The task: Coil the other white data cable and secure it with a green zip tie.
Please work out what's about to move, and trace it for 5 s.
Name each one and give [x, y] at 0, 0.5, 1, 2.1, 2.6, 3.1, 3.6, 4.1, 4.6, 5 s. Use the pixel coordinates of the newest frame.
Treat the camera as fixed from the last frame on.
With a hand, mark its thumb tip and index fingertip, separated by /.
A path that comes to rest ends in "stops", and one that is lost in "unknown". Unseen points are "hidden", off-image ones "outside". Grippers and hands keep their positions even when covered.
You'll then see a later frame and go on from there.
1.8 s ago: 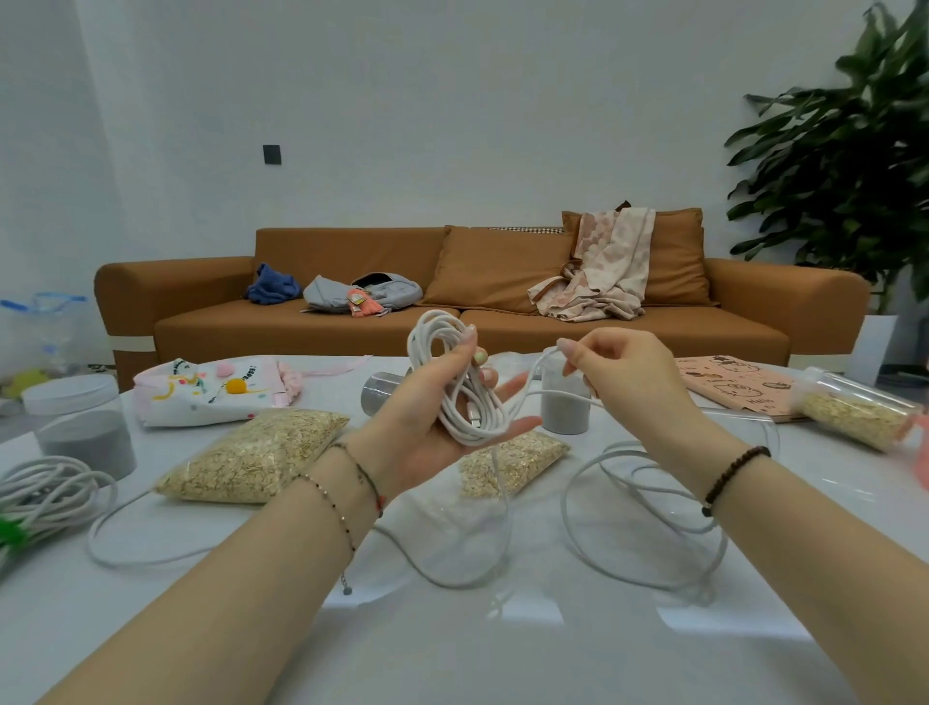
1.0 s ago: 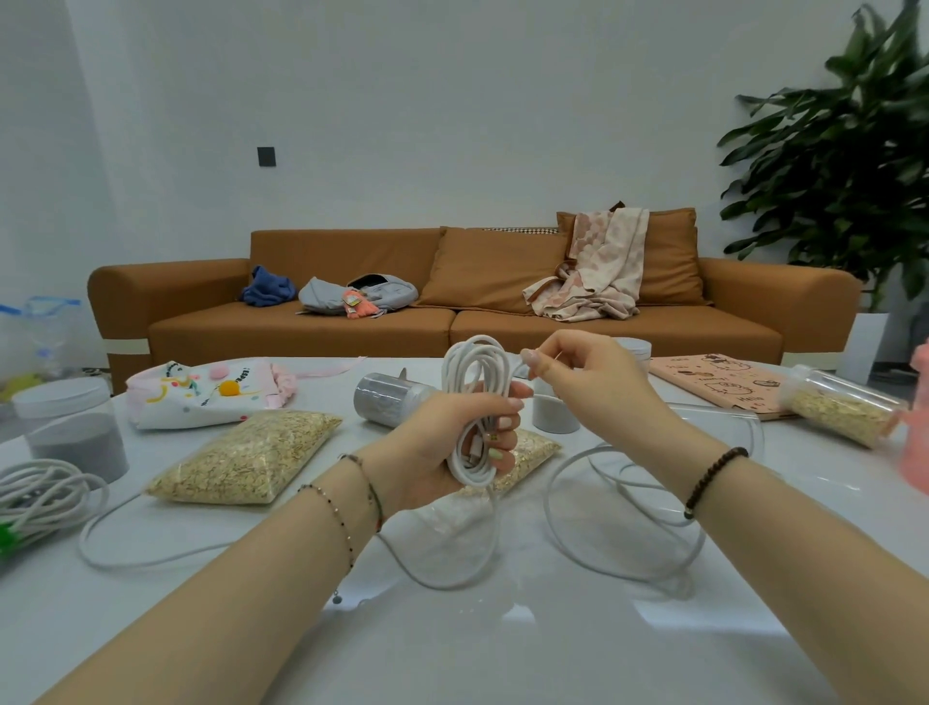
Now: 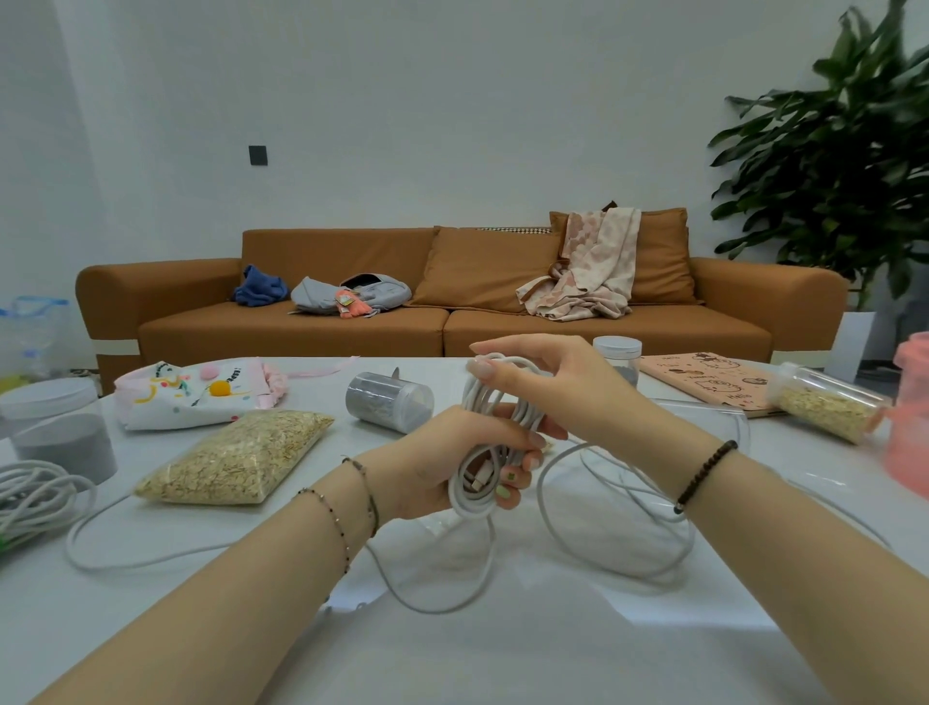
white data cable: [491, 433] [493, 433] [491, 446] [435, 367] [395, 362] [446, 390] [456, 404] [390, 360] [402, 354] [370, 347]
left hand: [543, 449]/[562, 448] [538, 445]/[546, 443] [554, 476]/[555, 479] [480, 353]/[476, 369] [432, 329]/[432, 345] [475, 335]/[482, 394] [482, 365]/[475, 406] [373, 314]/[416, 341] [429, 315]/[441, 339] [402, 316]/[399, 329]
right hand: [470, 356]/[467, 345] [477, 357]/[473, 369] [471, 366]/[505, 402] [532, 308]/[536, 392] [514, 344]/[521, 374] [526, 326]/[519, 362] [470, 395]/[483, 411] [461, 400]/[476, 418] [460, 403]/[475, 415] [453, 419]/[464, 437]

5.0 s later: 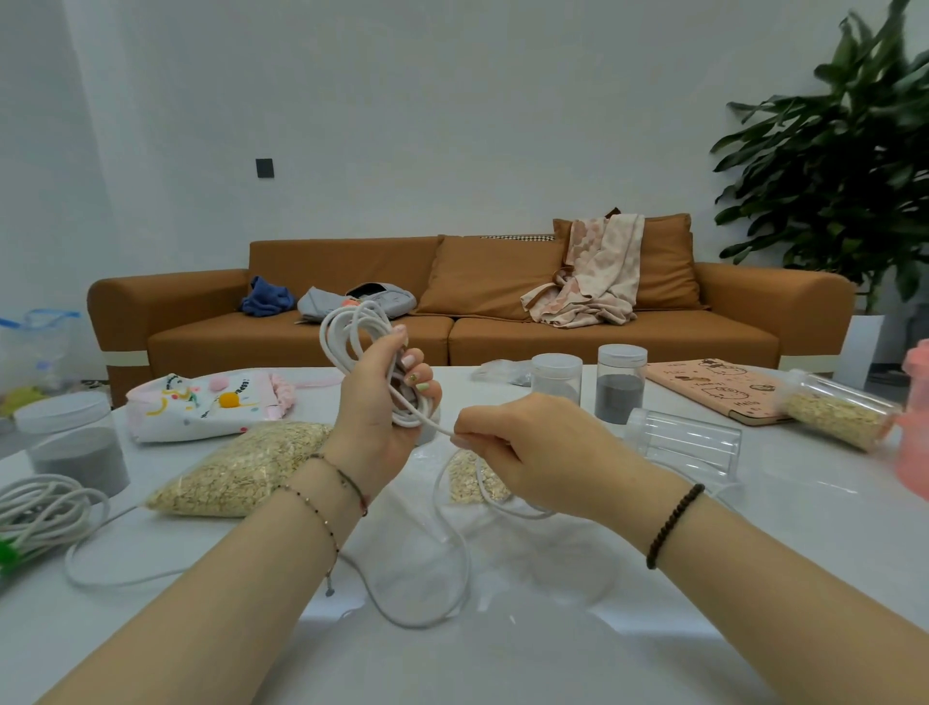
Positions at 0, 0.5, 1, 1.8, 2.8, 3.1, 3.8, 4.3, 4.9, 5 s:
white data cable: [377, 360] [330, 364] [414, 373] [459, 406] [438, 384] [348, 363] [421, 383] [435, 376] [375, 359] [380, 362]
left hand: [409, 329]/[406, 342] [293, 324]/[348, 342] [421, 327]/[443, 358] [495, 368]/[508, 404] [477, 361]/[472, 382] [370, 327]/[377, 340] [438, 323]/[458, 364] [488, 345]/[477, 364] [350, 309]/[403, 338] [353, 311]/[407, 340]
right hand: [460, 431]/[471, 448] [466, 422]/[484, 452] [515, 361]/[521, 395] [495, 388]/[535, 393] [515, 358]/[535, 378] [506, 405]/[527, 411] [505, 361]/[488, 362] [481, 396]/[458, 391] [429, 464]/[437, 470] [432, 467]/[436, 476]

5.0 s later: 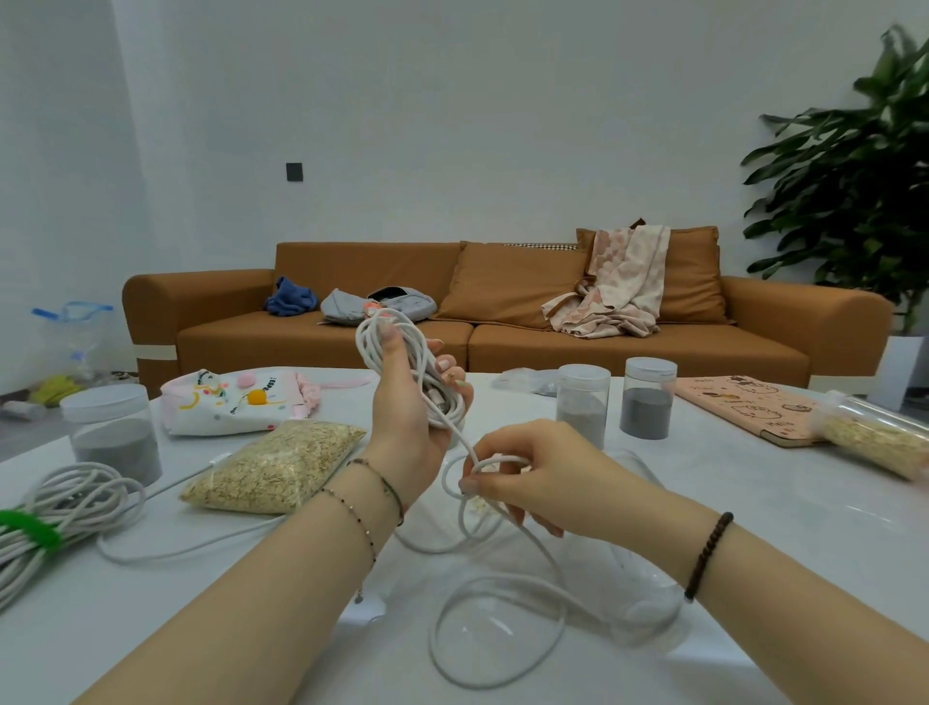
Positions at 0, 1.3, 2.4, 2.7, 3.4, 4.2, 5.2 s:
white data cable: [414, 366] [479, 400] [443, 388] [407, 362] [394, 360] [404, 374] [493, 416]
empty clear plastic jar: [642, 579] [615, 469] [695, 416] stops
left hand: [387, 315]/[439, 346] [504, 359]/[520, 393] [432, 327]/[457, 363] [389, 311]/[425, 341] [376, 313]/[413, 338] [387, 324]/[430, 351] [527, 368]/[530, 419]
right hand: [462, 474]/[465, 483] [581, 419]/[606, 420] [440, 512]/[470, 501] [517, 428]/[513, 435] [561, 483]/[548, 419] [514, 506]/[538, 504] [512, 410]/[555, 425]

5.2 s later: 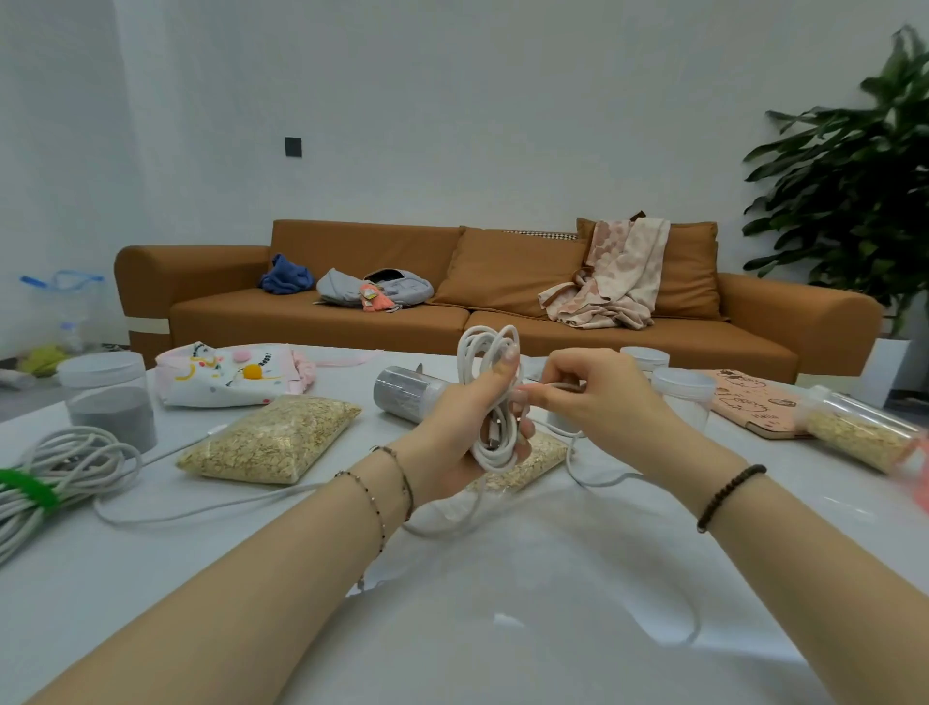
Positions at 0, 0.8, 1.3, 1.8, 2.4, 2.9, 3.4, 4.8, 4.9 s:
white data cable: [489, 395] [388, 350] [475, 376] [466, 371] [358, 344] [377, 339] [432, 353] [453, 356] [451, 358]
left hand: [524, 349]/[524, 399] [390, 305]/[413, 334] [499, 331]/[515, 370] [487, 348]/[499, 368] [353, 314]/[376, 324] [379, 299]/[402, 317] [438, 304]/[458, 335] [468, 306]/[492, 340] [463, 307]/[486, 340]
right hand: [508, 390]/[549, 406] [545, 351]/[570, 396] [526, 356]/[543, 394] [478, 412]/[504, 423] [485, 436]/[490, 433] [622, 379]/[607, 386] [500, 468]/[492, 397] [478, 390]/[500, 454] [475, 391]/[494, 459]

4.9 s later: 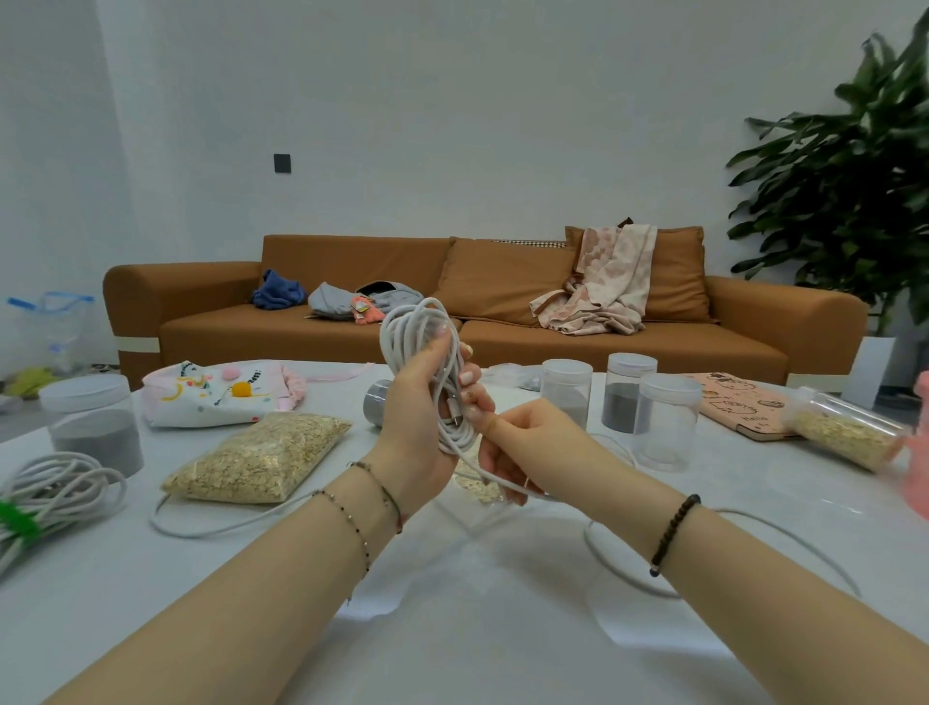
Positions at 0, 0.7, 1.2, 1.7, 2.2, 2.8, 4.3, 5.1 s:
white data cable: [436, 372] [366, 364] [454, 394] [476, 410] [455, 394] [417, 371] [357, 356] [447, 384]
left hand: [447, 321]/[470, 353] [374, 325]/[389, 355] [480, 354]/[484, 388] [514, 367]/[508, 411] [483, 353]/[493, 388] [430, 329]/[457, 346] [343, 316]/[376, 333] [465, 341]/[480, 370]
right hand: [461, 404]/[482, 473] [500, 406]/[555, 446] [492, 391]/[536, 401] [492, 418]/[526, 413] [536, 339]/[551, 402] [549, 346]/[541, 371] [466, 434]/[476, 458] [499, 435]/[526, 462]

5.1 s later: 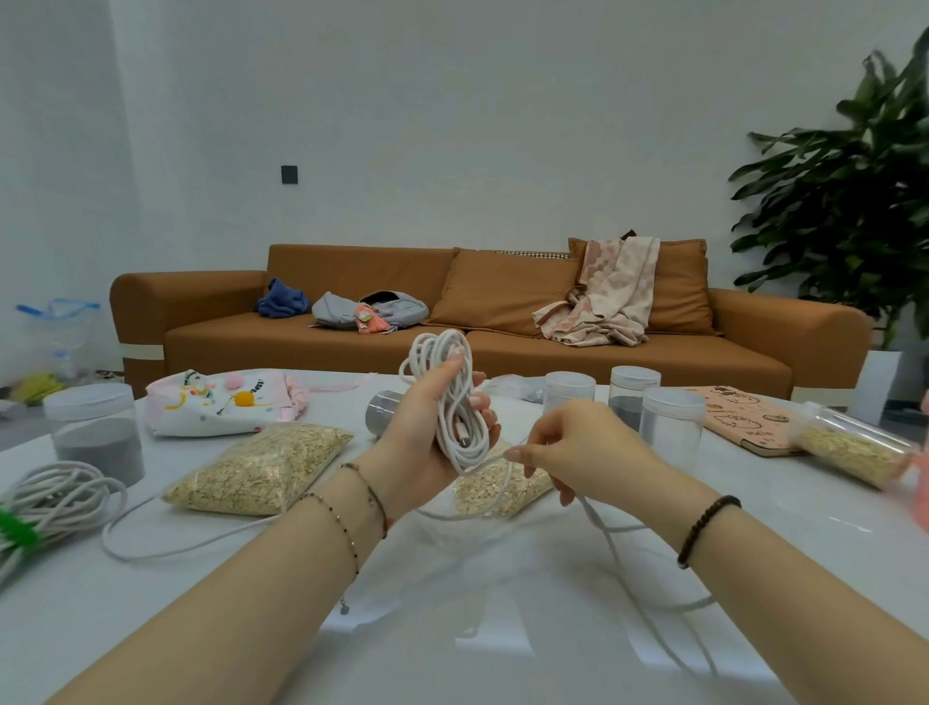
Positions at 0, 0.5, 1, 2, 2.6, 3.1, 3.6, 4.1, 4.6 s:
white data cable: [450, 397] [465, 410] [481, 438] [396, 391] [330, 378] [397, 374] [464, 391] [335, 364] [440, 415]
left hand: [468, 353]/[483, 383] [490, 369]/[496, 404] [515, 402]/[513, 435] [395, 350]/[418, 381] [319, 335]/[351, 354] [402, 326]/[422, 360] [485, 337]/[509, 376] [331, 325]/[358, 345] [463, 393]/[467, 406]
right hand: [501, 448]/[529, 476] [498, 424]/[520, 444] [508, 443]/[521, 454] [512, 412]/[549, 442] [635, 445]/[634, 460] [535, 421]/[533, 424] [521, 394]/[523, 387] [570, 399]/[577, 414] [592, 407]/[606, 426]

